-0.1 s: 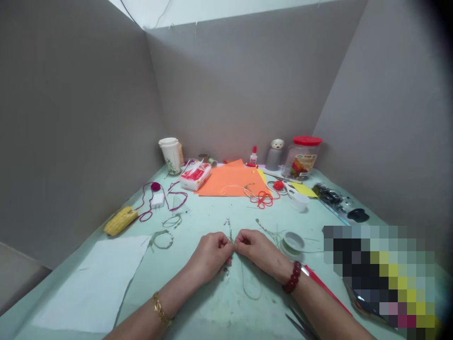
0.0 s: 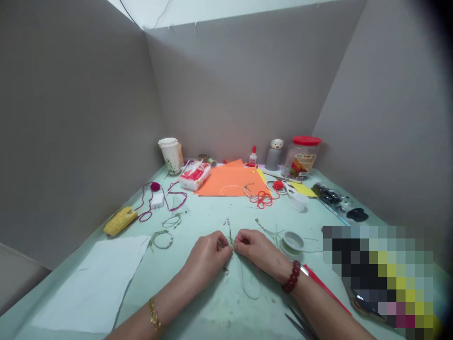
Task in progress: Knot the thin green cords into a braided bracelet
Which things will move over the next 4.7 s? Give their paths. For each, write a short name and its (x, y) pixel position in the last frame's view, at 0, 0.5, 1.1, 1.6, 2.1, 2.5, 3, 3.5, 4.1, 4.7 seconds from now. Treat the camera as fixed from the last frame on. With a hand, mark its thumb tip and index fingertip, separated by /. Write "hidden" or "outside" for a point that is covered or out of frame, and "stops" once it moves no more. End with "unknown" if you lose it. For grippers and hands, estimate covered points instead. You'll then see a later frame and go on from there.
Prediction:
left hand: (227, 249)/(228, 250) (228, 247)/(230, 253) (212, 243)/(215, 242) (232, 234)/(230, 245) (230, 236)/(229, 244) (232, 241)/(229, 246) (235, 246)/(228, 247) (234, 249)/(225, 252) (231, 248)/(222, 247) (230, 245)/(222, 248)

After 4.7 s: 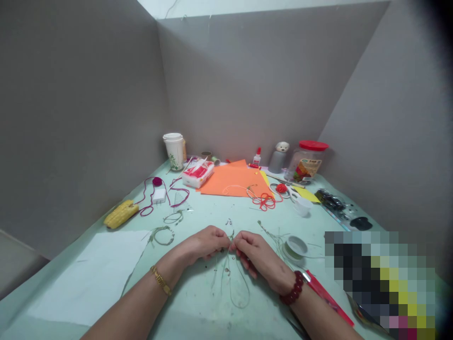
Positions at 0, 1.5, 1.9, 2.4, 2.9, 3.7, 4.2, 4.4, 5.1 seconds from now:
thin green braided cord: (231, 253) (234, 256) (232, 264) (232, 266) (232, 268) (232, 268) (233, 270) (232, 270) (233, 267)
left hand: (233, 246)/(225, 249) (240, 260)/(231, 257) stops
right hand: (237, 243)/(234, 250) (237, 250)/(239, 249) (242, 238)/(245, 240) (240, 226)/(245, 228) (241, 230)/(246, 235) (250, 215)/(253, 218) (252, 217)/(255, 219) (257, 242)/(259, 247) (237, 242)/(242, 246)

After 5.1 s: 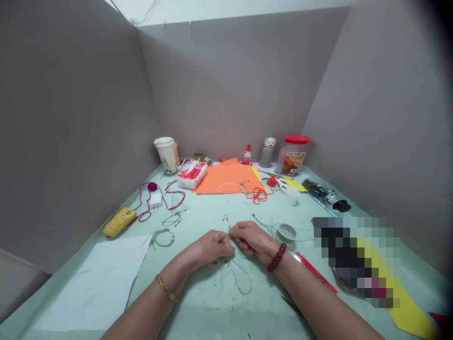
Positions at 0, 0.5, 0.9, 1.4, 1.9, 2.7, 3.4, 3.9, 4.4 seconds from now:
thin green braided cord: (231, 258) (229, 248) (229, 246) (230, 245) (229, 243) (229, 246) (230, 248) stops
left hand: (238, 250)/(226, 249) (226, 237)/(222, 238) (220, 235)/(220, 241) (222, 238)/(222, 241) (230, 232)/(226, 237) (230, 238)/(225, 236) (230, 236)/(229, 235) (229, 238)/(230, 235) (225, 243)/(230, 242)

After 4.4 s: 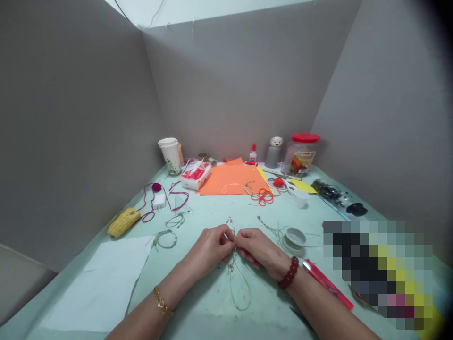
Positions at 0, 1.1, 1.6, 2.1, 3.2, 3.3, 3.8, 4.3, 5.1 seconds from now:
left hand: (229, 246)/(234, 245) (225, 227)/(221, 230) (229, 240)/(228, 241) (227, 236)/(230, 241) (228, 244)/(233, 243) (228, 243)/(232, 245) (229, 239)/(232, 243) stops
right hand: (238, 243)/(242, 249) (239, 258)/(243, 260) (240, 257)/(245, 259) (244, 257)/(249, 258) (242, 256)/(247, 257) (244, 247)/(245, 249) (245, 238)/(243, 245) stops

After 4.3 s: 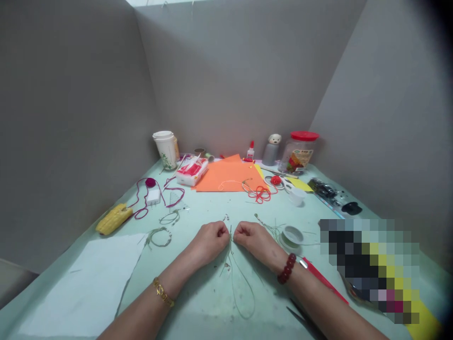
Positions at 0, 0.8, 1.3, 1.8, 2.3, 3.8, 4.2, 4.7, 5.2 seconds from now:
left hand: (225, 236)/(226, 241) (225, 235)/(226, 240) (225, 236)/(226, 242) (228, 240)/(227, 246) (227, 238)/(228, 244) (230, 240)/(228, 242) (201, 220)/(203, 224) (227, 239)/(229, 240) (227, 239)/(228, 246)

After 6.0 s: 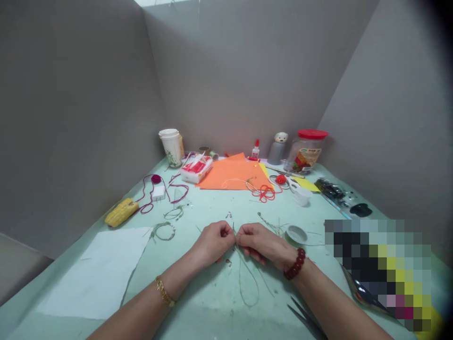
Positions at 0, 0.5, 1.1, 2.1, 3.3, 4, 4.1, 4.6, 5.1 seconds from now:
right hand: (240, 242)/(242, 245) (239, 242)/(240, 242) (239, 240)/(240, 242) (242, 235)/(241, 241) (241, 239)/(237, 231) (238, 233)/(239, 237) (238, 235)/(239, 237) (236, 237)/(238, 241) (235, 234)/(238, 241)

